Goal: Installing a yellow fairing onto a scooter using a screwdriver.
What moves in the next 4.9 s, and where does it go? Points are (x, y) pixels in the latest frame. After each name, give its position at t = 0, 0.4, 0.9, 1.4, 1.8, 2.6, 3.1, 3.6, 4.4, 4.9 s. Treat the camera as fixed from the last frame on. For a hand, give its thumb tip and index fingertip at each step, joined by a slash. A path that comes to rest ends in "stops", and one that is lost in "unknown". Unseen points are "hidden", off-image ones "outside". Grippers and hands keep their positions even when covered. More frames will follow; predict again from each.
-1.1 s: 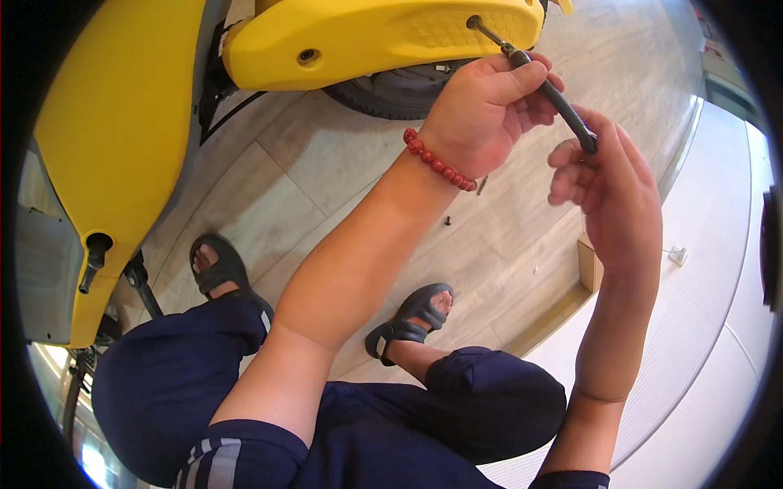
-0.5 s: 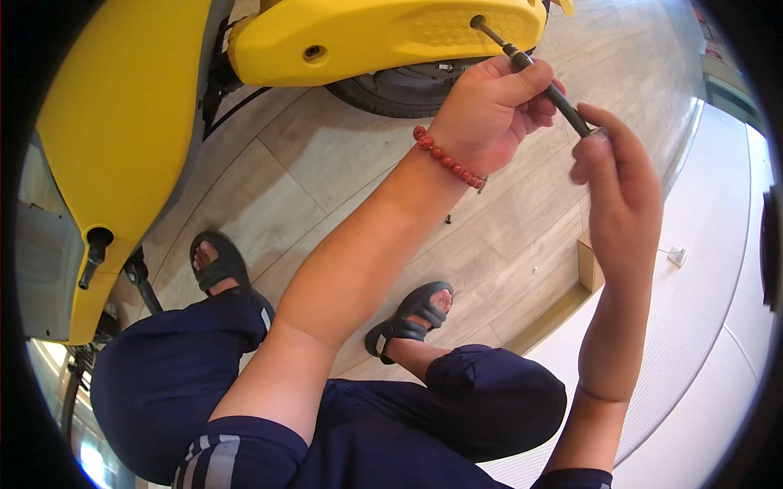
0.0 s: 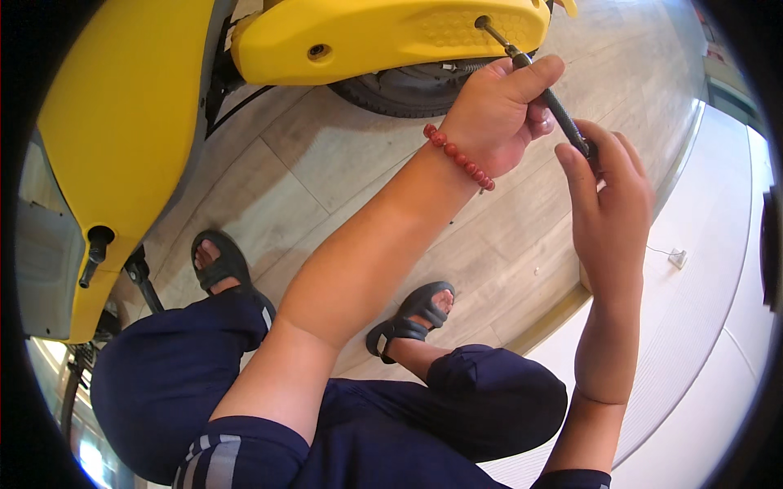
black L-shaped socket wrench: (554, 105) (564, 95) (565, 97) (560, 94) (556, 96) (565, 89) (558, 94) (563, 91) stops
left hand: (541, 54)/(543, 82) (542, 62)/(556, 69) (538, 49)/(556, 72) (535, 59)/(556, 71) (535, 55)/(549, 73) (542, 50)/(561, 71) (535, 60)/(553, 79) (540, 47)/(553, 73) (536, 44)/(544, 69) (542, 44)/(546, 72)
right hand: (576, 132)/(577, 132) (579, 142)/(576, 133) (611, 118)/(573, 128) (604, 125)/(555, 154) (570, 135)/(596, 137) (607, 119)/(565, 149) (562, 157)/(586, 114) (614, 116)/(600, 103) (569, 150)/(581, 91) (586, 127)/(609, 86)

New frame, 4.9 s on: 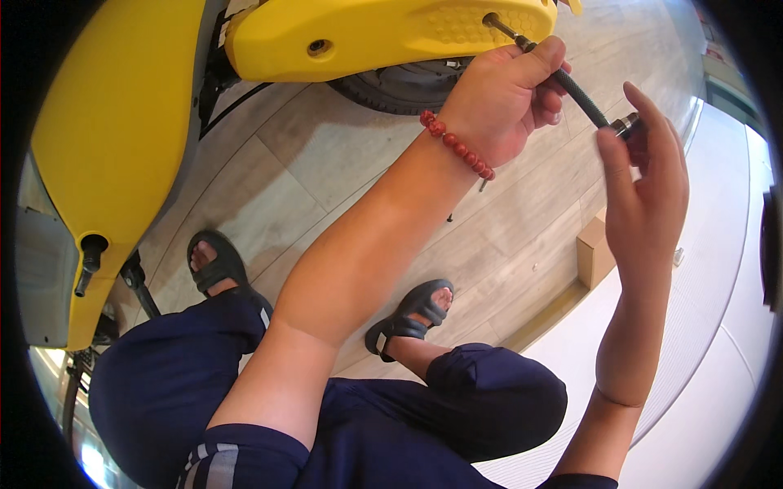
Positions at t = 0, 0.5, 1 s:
right hand: (598, 130)/(622, 90) (591, 118)/(580, 161) (575, 120)/(593, 175)

